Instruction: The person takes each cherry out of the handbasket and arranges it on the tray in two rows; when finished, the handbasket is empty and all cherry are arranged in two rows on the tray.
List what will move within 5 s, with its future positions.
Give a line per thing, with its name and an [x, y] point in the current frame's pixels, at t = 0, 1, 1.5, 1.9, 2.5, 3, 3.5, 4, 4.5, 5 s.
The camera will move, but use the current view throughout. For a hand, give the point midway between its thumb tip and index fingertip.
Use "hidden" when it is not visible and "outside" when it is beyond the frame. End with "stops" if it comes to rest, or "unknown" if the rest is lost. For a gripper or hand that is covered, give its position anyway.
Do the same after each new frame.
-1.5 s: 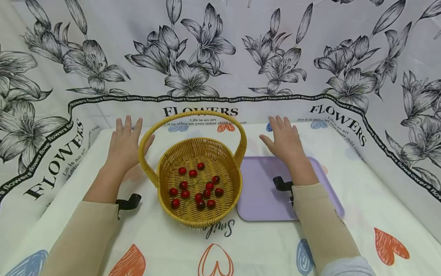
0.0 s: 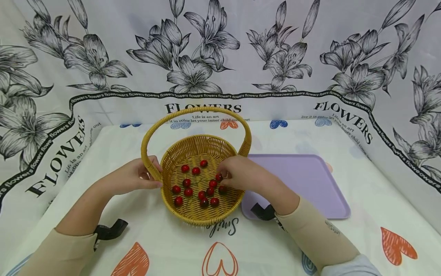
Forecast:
red cherry: [223, 189] [221, 177] [246, 162] [260, 150] [250, 157] [249, 157] [246, 160] stops
right hand: [214, 182] [215, 183] [238, 165] [253, 151] [241, 161] [237, 160] [244, 149] [256, 132] [237, 152] [207, 178]

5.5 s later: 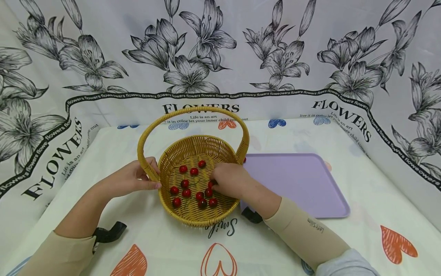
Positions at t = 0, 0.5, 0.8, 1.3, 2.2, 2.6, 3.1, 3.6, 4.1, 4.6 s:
red cherry: [211, 185] [211, 175] [214, 169] [243, 150] [255, 150] [252, 158] stops
right hand: [208, 189] [206, 177] [210, 171] [239, 153] [251, 152] [247, 160] [248, 161] [250, 151] [252, 136] [231, 159]

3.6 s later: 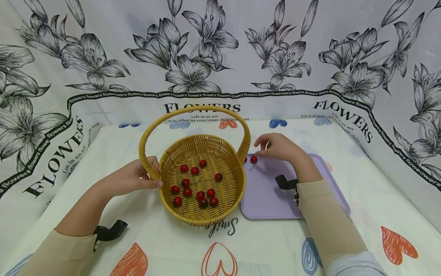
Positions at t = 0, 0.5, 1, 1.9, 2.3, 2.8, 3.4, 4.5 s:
red cherry: [210, 192] [210, 192] [210, 192] [210, 192] [208, 185] [218, 164] [262, 135] [264, 155]
right hand: [251, 151] [254, 135] [233, 158] [205, 198] [201, 188] [212, 167] [258, 137] [258, 156]

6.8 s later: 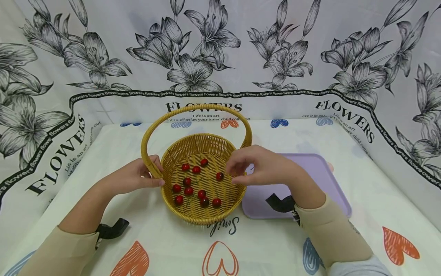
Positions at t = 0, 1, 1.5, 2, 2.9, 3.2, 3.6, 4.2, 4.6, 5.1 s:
red cherry: [216, 202] [215, 204] [211, 188] [239, 155] [277, 150] [276, 154] stops
right hand: [224, 181] [208, 210] [205, 192] [233, 157] [273, 152] [273, 155] [273, 157] [273, 158] [273, 157] [277, 142]

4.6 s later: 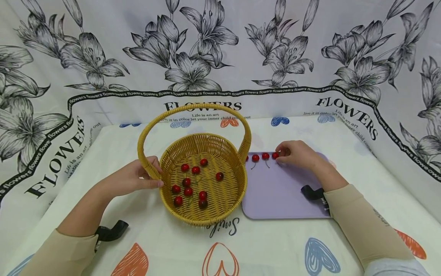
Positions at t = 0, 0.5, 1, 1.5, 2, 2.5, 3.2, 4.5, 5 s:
red cherry: [220, 176] [220, 176] [220, 176] [220, 176] hidden hidden [229, 166] [287, 153] [287, 155]
right hand: [273, 156] [277, 140] [270, 141] [236, 163] [208, 173] [213, 179] [223, 169] [282, 153] [282, 156]

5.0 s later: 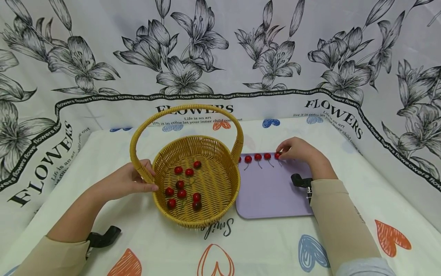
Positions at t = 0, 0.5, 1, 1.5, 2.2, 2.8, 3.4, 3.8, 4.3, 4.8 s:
red cherry: [196, 205] [196, 205] [196, 205] [196, 205] [196, 205] [199, 206] [202, 197] [216, 180] [245, 150] [282, 131]
right hand: [274, 156] [275, 146] [265, 138] [244, 160] [202, 195] [191, 211] [192, 204] [208, 184] [238, 155] [274, 133]

